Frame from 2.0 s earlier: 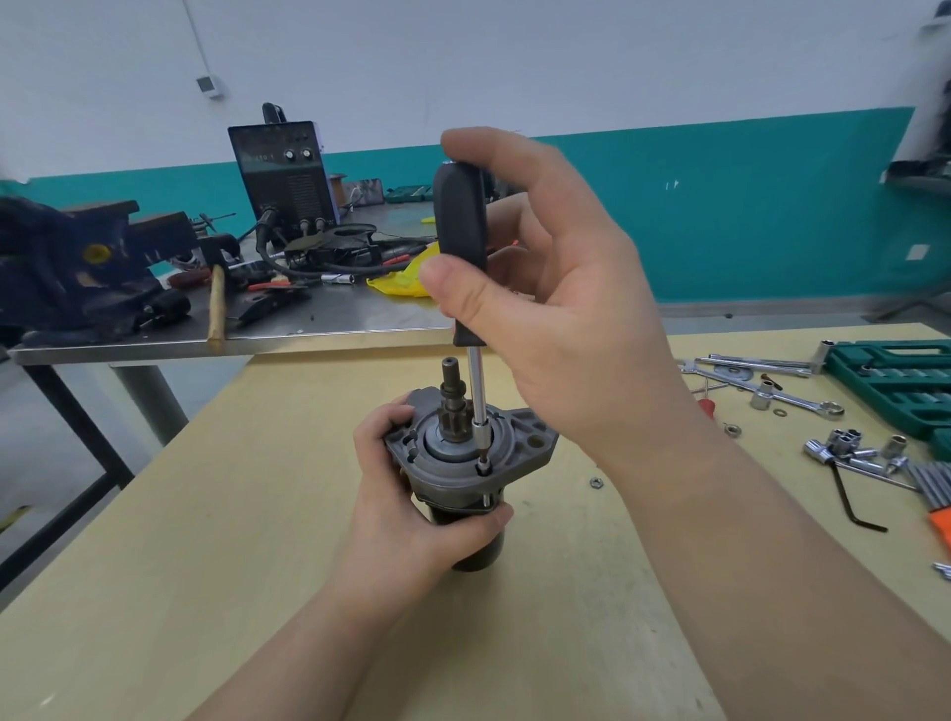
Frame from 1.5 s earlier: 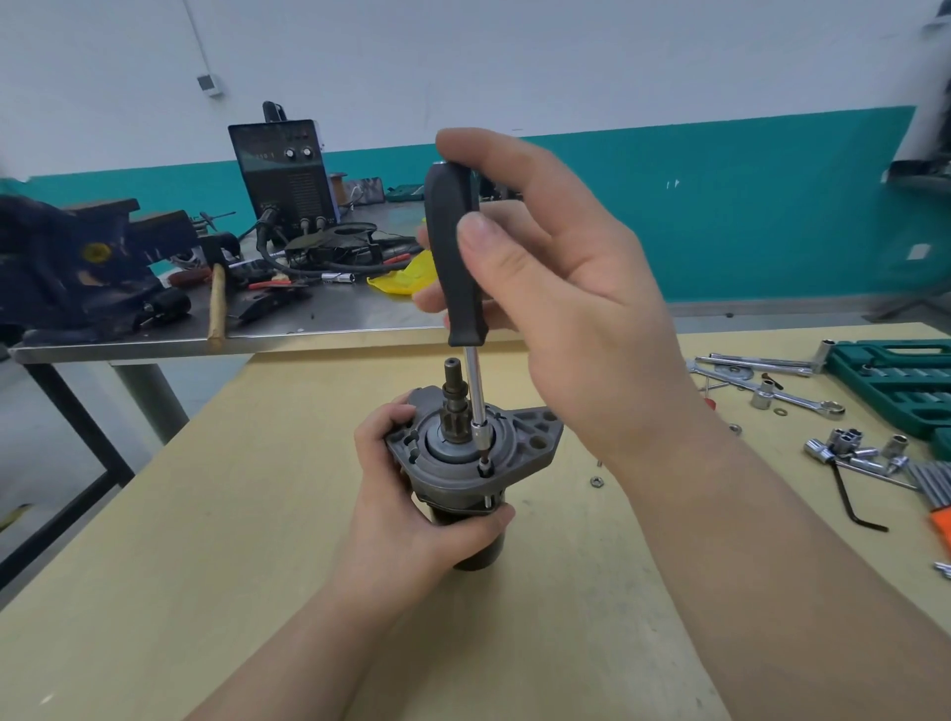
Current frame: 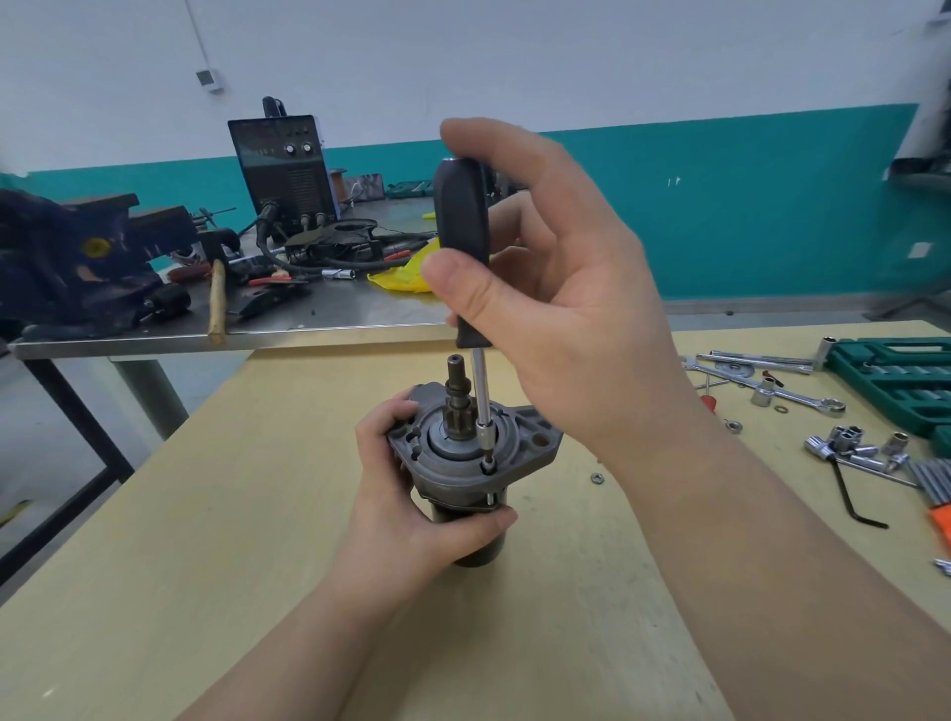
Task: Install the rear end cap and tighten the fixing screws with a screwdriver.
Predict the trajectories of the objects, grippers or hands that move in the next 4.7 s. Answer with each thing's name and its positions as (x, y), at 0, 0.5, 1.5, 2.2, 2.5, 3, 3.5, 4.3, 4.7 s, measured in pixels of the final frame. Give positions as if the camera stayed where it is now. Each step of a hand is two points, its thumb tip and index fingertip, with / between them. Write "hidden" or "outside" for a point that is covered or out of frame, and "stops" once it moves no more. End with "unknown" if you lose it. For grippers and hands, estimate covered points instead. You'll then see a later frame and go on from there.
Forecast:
left hand: (508, 524)/(425, 409) (505, 521)/(424, 408) (503, 524)/(427, 409) (480, 510)/(418, 409) (471, 514)/(423, 412) stops
right hand: (434, 253)/(449, 143) (465, 226)/(453, 147) (452, 247)/(458, 153) (487, 228)/(468, 158) (453, 243)/(469, 152) (471, 227)/(466, 153) (487, 231)/(468, 165) (494, 223)/(476, 154) (481, 229)/(468, 150)

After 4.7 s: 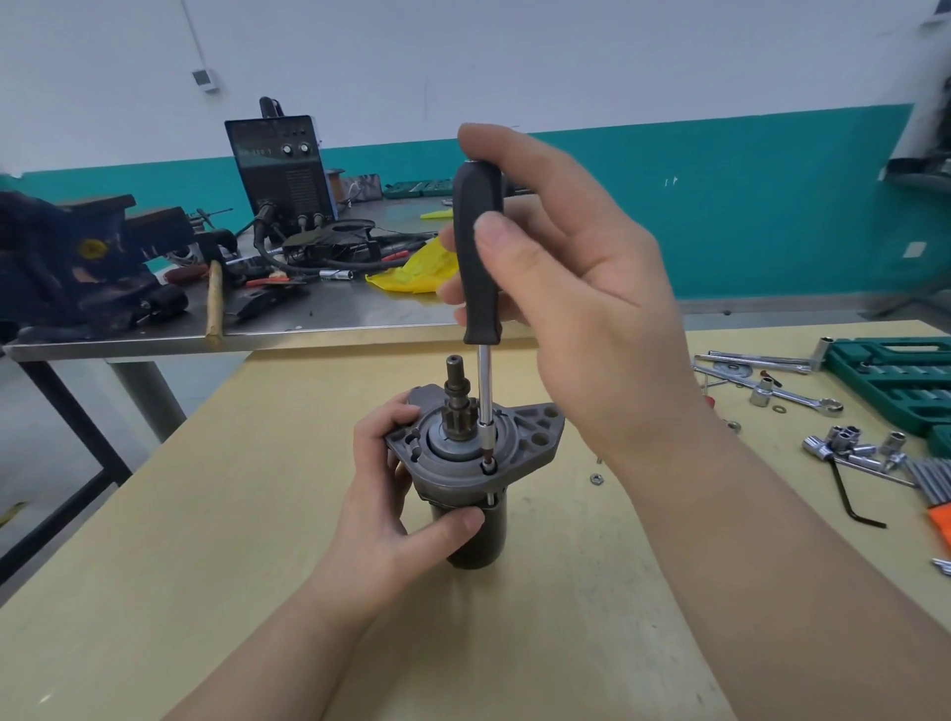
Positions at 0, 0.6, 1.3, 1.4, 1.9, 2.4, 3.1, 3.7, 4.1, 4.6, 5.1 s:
left hand: (468, 509)/(418, 412) (471, 511)/(420, 413) (470, 508)/(419, 410) (470, 508)/(420, 411) (471, 510)/(419, 413) (473, 510)/(420, 413) (471, 509)/(420, 411) (495, 528)/(422, 411) stops
right hand: (481, 231)/(468, 152) (457, 246)/(473, 151) (491, 243)/(472, 154) (464, 255)/(475, 144) (459, 239)/(463, 153) (485, 220)/(472, 151) (467, 237)/(471, 156) (495, 234)/(476, 175) (506, 223)/(474, 164) (488, 224)/(472, 166) (460, 241)/(471, 164)

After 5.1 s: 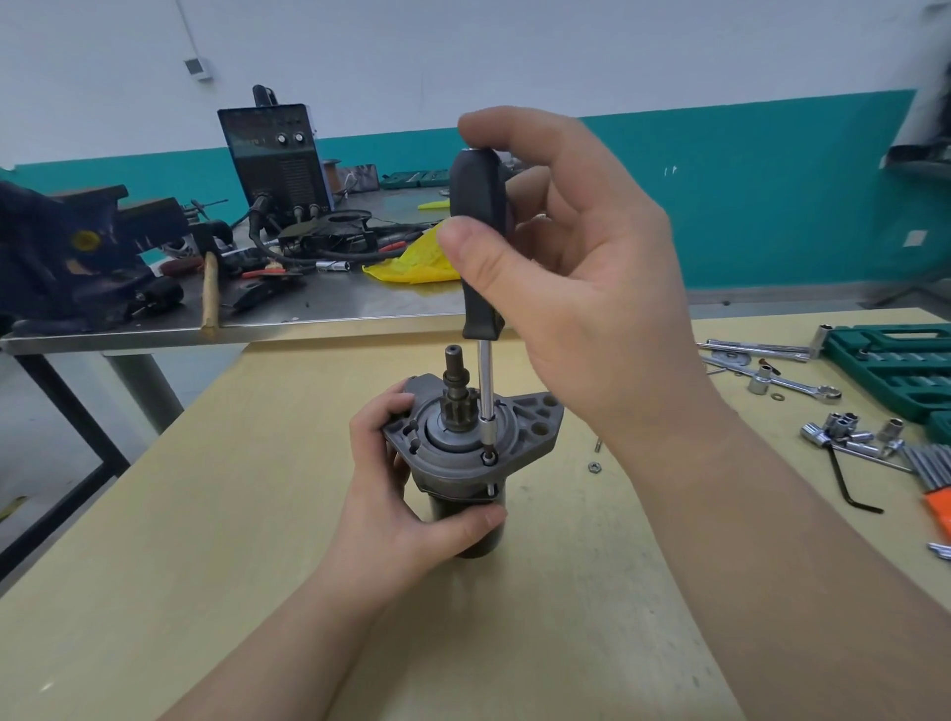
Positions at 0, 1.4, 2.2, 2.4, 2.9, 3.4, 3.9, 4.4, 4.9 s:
black-handled screwdriver: (481, 296) (476, 303) (470, 309) (464, 307) (467, 303) (473, 295) stops
right hand: (453, 222)/(463, 142) (467, 221)/(462, 167) (458, 252)/(451, 167) (448, 258)/(446, 162) (458, 227)/(446, 148) (452, 229)/(459, 150) (475, 218)/(464, 150) (480, 219)/(456, 151) (464, 228)/(459, 145)

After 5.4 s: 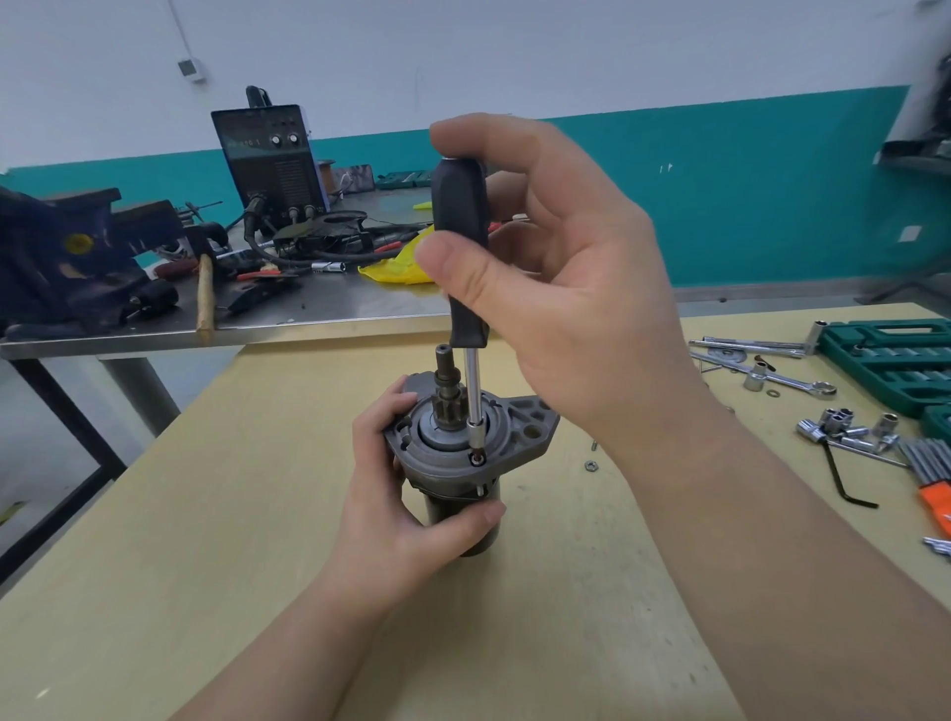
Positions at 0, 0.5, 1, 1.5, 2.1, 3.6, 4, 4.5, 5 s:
right hand: (426, 234)/(441, 150) (457, 219)/(439, 154) (460, 222)/(442, 149) (436, 228)/(446, 152) (450, 221)/(444, 149) (438, 231)/(452, 158) (435, 226)/(452, 155) (471, 209)/(450, 162) (453, 227)/(449, 160)

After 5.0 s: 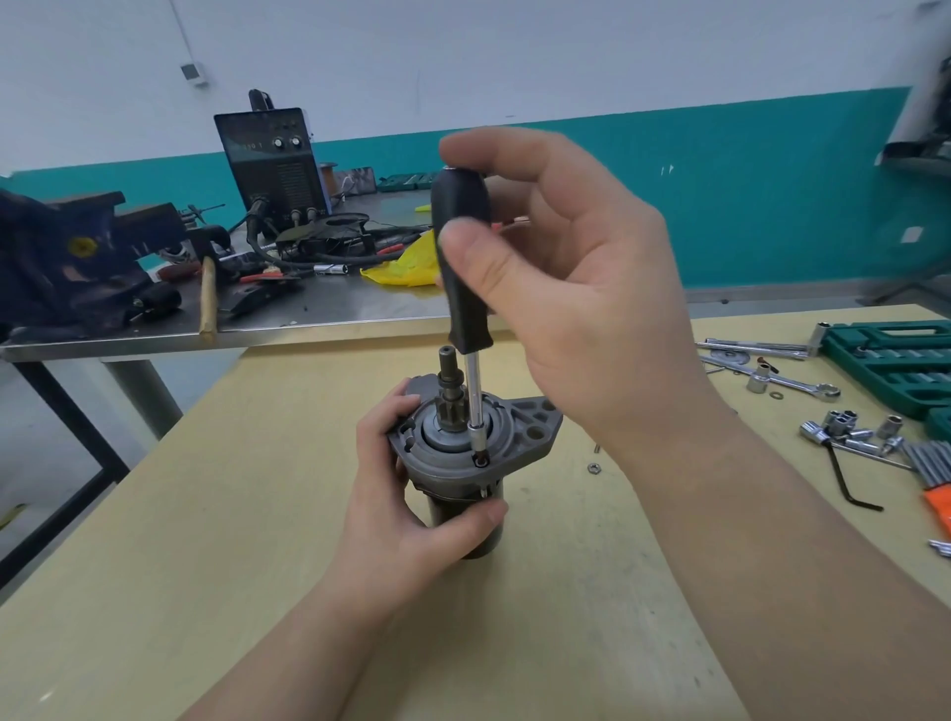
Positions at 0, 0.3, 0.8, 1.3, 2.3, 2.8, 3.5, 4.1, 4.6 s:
black-handled screwdriver: (468, 309) (471, 309) (477, 310) (480, 309) (447, 317) (480, 311) (468, 316) (484, 321) (481, 326)
right hand: (457, 231)/(453, 164) (473, 214)/(453, 164) (423, 250)/(443, 157) (457, 212)/(450, 143) (442, 420)/(444, 390) (461, 412)/(459, 386) (471, 413)/(452, 407) (472, 427)/(457, 406) (482, 426)/(460, 414)

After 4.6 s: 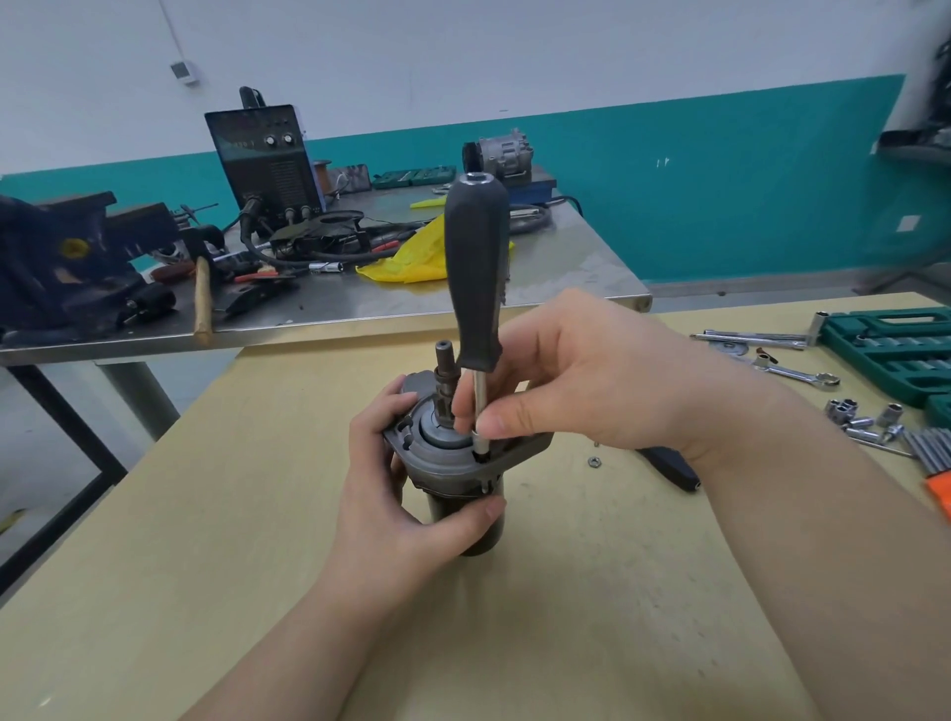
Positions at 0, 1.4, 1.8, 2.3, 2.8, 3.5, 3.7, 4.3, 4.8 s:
starter motor with gray end cap: (461, 453) (466, 456) (470, 459) (471, 462) (468, 461) (466, 452) (466, 457) (465, 473) (460, 470)
black-handled screwdriver: (477, 318) (469, 302) (480, 296) hidden (449, 307) (617, 237) (607, 402) (588, 479) hidden
left hand: (491, 504)/(420, 395) (493, 507)/(422, 395) (495, 512)/(423, 400) (497, 514)/(425, 400) (494, 517)/(428, 401) (496, 508)/(420, 393) (490, 515)/(428, 397) (468, 538)/(433, 407) (438, 511)/(425, 398)
right hand: (480, 420)/(457, 408) (457, 312)/(430, 153) (450, 277)/(457, 181) (468, 238)/(433, 192) (461, 267)/(432, 186) (592, 174)/(621, 79) (570, 346)/(568, 333) (504, 336)/(500, 347) (465, 374)/(482, 402)

